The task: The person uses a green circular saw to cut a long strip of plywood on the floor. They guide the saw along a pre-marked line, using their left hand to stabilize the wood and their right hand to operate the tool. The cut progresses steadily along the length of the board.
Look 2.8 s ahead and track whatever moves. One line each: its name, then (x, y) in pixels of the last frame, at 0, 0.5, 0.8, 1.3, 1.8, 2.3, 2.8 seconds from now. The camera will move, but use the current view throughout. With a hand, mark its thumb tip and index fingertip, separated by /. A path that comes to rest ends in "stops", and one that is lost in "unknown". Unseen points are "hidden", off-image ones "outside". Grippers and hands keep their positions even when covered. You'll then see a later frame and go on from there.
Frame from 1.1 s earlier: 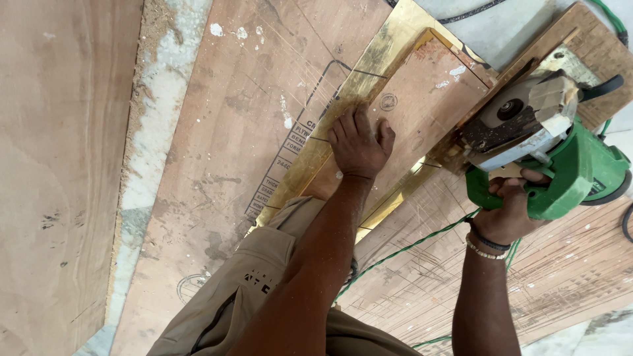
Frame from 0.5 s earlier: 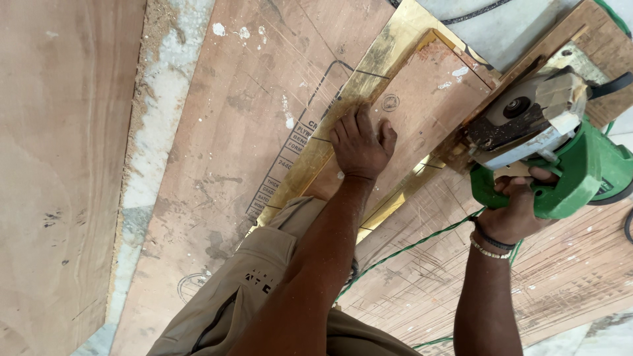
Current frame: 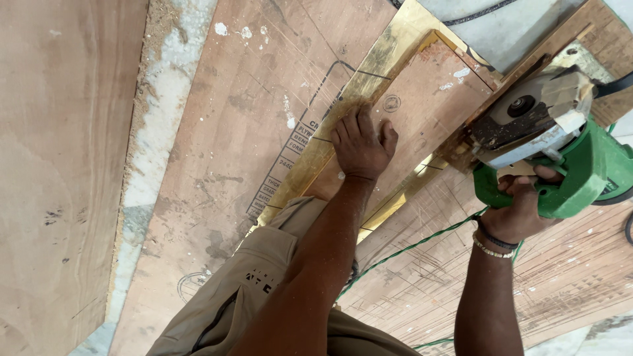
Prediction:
green circular saw with wooden base plate: (556, 126) (558, 123) (559, 122) (562, 120) (569, 118) (519, 269) (474, 276)
right hand: (528, 183)/(538, 172) (529, 182)/(547, 165) (536, 178)/(551, 164) (541, 173)/(548, 165) (572, 158)/(586, 146) (492, 299)/(491, 291) (434, 281)/(435, 272)

